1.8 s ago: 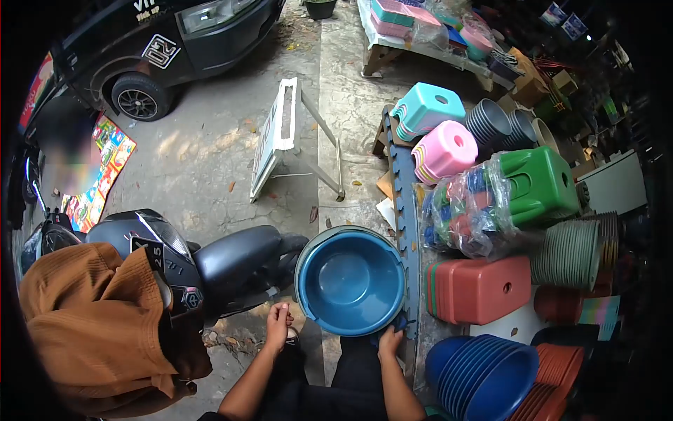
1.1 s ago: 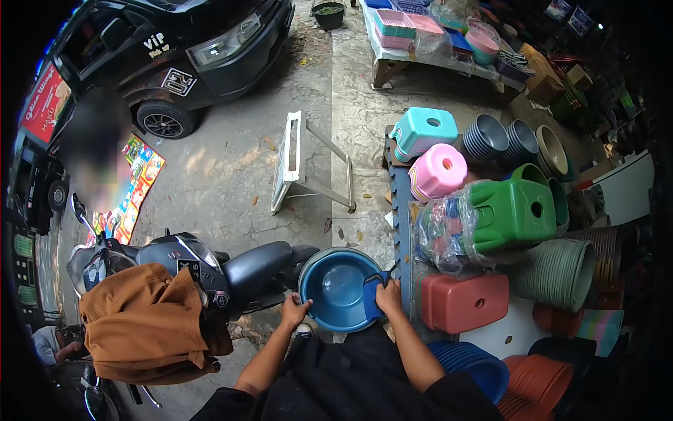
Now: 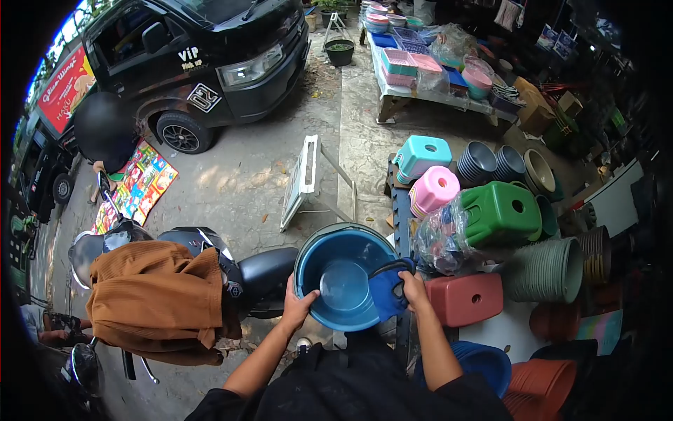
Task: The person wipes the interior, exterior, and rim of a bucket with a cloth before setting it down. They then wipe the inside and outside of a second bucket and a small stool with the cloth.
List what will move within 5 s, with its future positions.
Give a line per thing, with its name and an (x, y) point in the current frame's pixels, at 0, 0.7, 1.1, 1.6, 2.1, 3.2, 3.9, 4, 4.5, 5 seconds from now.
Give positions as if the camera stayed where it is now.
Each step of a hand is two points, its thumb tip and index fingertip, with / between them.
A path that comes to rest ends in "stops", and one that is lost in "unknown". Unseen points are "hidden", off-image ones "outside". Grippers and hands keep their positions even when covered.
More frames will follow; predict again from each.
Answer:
blue plastic bucket: (346, 279) (304, 320) (308, 325) (293, 317) (294, 323) (319, 319) (284, 308) (282, 308) (263, 319) (267, 309)
blue cloth with dark edging: (389, 289) (326, 321) (292, 295) (291, 287) (295, 282) (341, 298) (323, 323) (331, 300) (314, 302) (297, 346)
left hand: (318, 293)/(304, 270) (260, 350)/(245, 315) (258, 356)/(247, 320) (241, 348)/(230, 313) (247, 348)/(235, 314) (271, 349)/(258, 319) (233, 330)/(224, 297) (231, 332)/(223, 297) (220, 337)/(213, 300) (225, 331)/(214, 301)
right hand: (399, 275)/(395, 272) (341, 317)/(330, 311) (274, 308)/(283, 291) (302, 304)/(283, 285) (316, 297)/(293, 278) (332, 281)/(320, 266) (307, 357)/(315, 331) (327, 333)/(322, 304) (318, 341)/(309, 308) (291, 371)/(294, 348)

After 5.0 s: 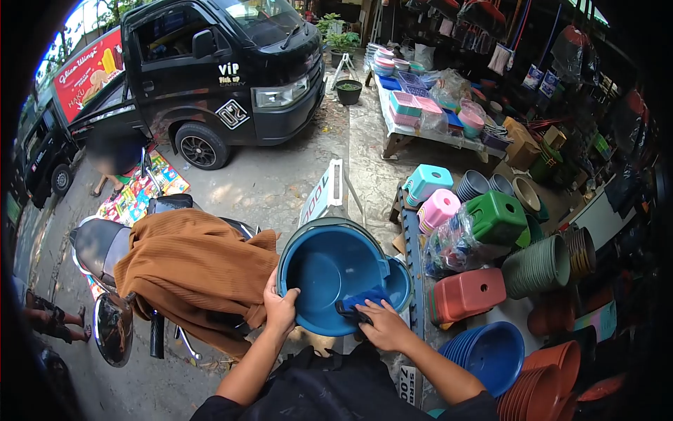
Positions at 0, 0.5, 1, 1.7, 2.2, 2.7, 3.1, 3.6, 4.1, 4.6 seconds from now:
blue plastic bucket: (332, 277) (358, 292) (326, 283) (343, 295) (347, 277) (357, 304) (367, 309) (346, 254) (368, 304) (354, 289)
blue cloth with dark edging: (364, 304) (318, 270) (447, 252) (401, 283) (353, 296) (343, 279) (370, 256) (355, 311) (406, 253) (360, 281)
left hand: (298, 292)/(288, 264) (323, 300)/(310, 278) (285, 299)/(283, 280) (347, 351)/(353, 335) (285, 287)/(312, 283) (307, 303)/(330, 303) (316, 313)/(333, 314) (288, 260)/(311, 258) (304, 286)/(323, 289) (317, 282)/(329, 285)
right hand: (360, 327)/(358, 310) (321, 300)/(317, 272) (449, 270)/(450, 257) (385, 298)/(399, 281) (358, 340)/(336, 307) (348, 311)/(326, 269) (367, 270)/(369, 263) (330, 340)/(330, 312) (418, 265)/(401, 267) (346, 321)/(336, 277)

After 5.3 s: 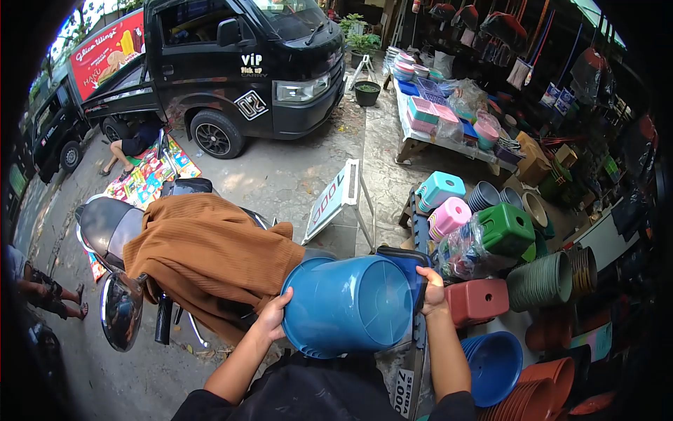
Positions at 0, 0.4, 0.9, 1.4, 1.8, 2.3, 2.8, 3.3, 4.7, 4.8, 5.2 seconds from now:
blue plastic bucket: (347, 305) (332, 303) (342, 305) (355, 289) (368, 296) (379, 311) (494, 312) (578, 323) (512, 345) stops
blue cloth with dark edging: (408, 272) (344, 269) (404, 284) (429, 306) (408, 305) (441, 323) (540, 354) (579, 365) (517, 364) (518, 364) (534, 355)
left hand: (287, 287)/(309, 293) (282, 295)/(297, 295) (290, 299)/(308, 300) (350, 306)/(347, 295) (388, 344)/(397, 327) (336, 306)/(336, 303) (459, 310)/(459, 291) (570, 310)/(574, 295) (507, 329)/(510, 322) (508, 330)/(511, 323) (521, 328)/(517, 321)
right hand: (420, 266)/(398, 266) (353, 304)/(335, 278) (404, 306)/(400, 290) (440, 310)/(431, 294) (396, 312)/(416, 292) (427, 325)/(436, 312) (532, 344)/(539, 338) (581, 359)/(586, 358) (513, 365)/(519, 371) (514, 364)/(519, 369) (531, 355)/(537, 359)

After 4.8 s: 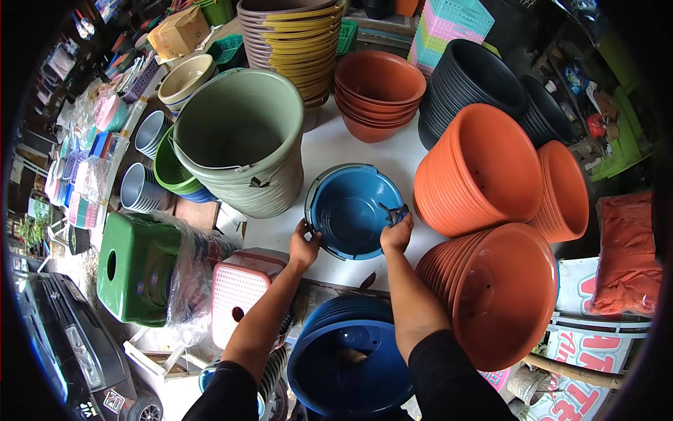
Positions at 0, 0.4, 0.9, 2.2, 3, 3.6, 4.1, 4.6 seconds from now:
blue plastic bucket: (213, 379) (213, 379) (213, 379) (226, 397) outside outside outside outside
blue cloth with dark edging: (396, 216) (395, 201) (226, 418) (243, 386) (211, 416) hidden hidden hidden
left hand: (320, 234)/(311, 219) (315, 251)/(301, 238) (231, 403)/(226, 395) (240, 412)/(234, 414) outside outside outside outside
right hand: (392, 227)/(409, 214) (390, 212)/(408, 194) outside/(210, 408) (231, 378)/(233, 374) (202, 414)/(206, 405) outside (190, 414)/(175, 415) outside/(204, 416)

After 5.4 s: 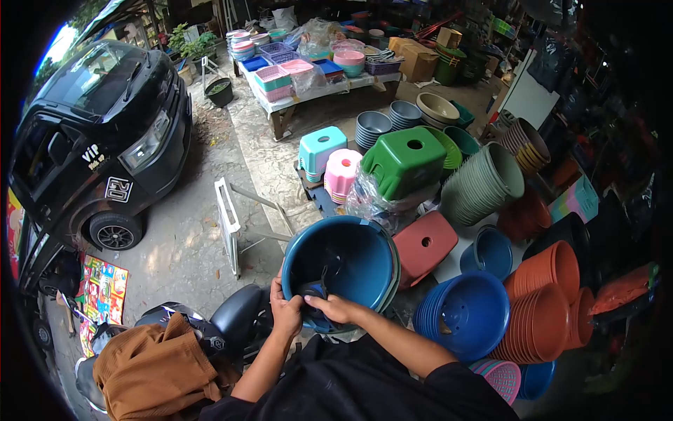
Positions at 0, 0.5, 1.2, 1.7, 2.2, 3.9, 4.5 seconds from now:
blue plastic bucket: (341, 274) (310, 270) (298, 273) (298, 259) (317, 290) (315, 262) (321, 278)
blue cloth with dark edging: (312, 295) (351, 228) (356, 238) (337, 290) (363, 283) (393, 259) (335, 256)
left hand: (300, 297)/(289, 281) (279, 300)/(266, 283) (264, 291)/(252, 284) (262, 284)/(253, 273) (323, 325)/(314, 319) (251, 272)/(275, 269) (286, 280)/(295, 278)
right hand: (307, 300)/(303, 302) (343, 251)/(323, 223) (358, 267)/(331, 240) (323, 316)/(306, 302) (356, 313)/(336, 302) (383, 258)/(364, 258) (349, 292)/(327, 256)

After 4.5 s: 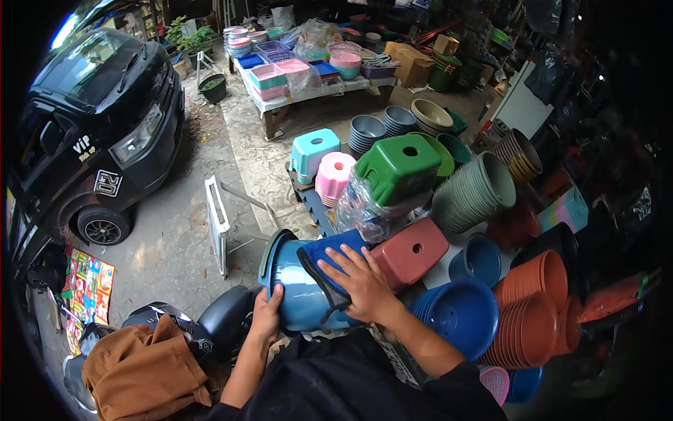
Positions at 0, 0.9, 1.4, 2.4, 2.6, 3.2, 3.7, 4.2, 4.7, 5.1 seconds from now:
blue plastic bucket: (316, 284) (335, 292) (321, 299) (353, 277) (379, 279) (522, 239) (527, 239) (503, 255) (486, 263) (484, 262)
blue cloth with dark edging: (331, 263) (417, 287) (358, 276) (424, 281) (447, 296) (547, 301) (530, 284) (498, 294) (479, 301) (475, 301)
left hand: (280, 285)/(289, 284) (281, 287)/(296, 286) (285, 298)/(296, 295) (337, 340)/(349, 329) (353, 340)/(366, 330) (485, 250)/(476, 219) (502, 226)/(501, 211) (484, 241)/(482, 230) (470, 248)/(470, 238) (471, 250)/(469, 239)
right hand: (344, 299)/(323, 263) (406, 299)/(409, 282) (366, 303)/(366, 273) (404, 287)/(409, 287) (427, 294)/(431, 294) (538, 288)/(539, 282) (534, 270)/(535, 273) (504, 282)/(510, 284) (484, 289)/(487, 293) (485, 289)/(485, 290)

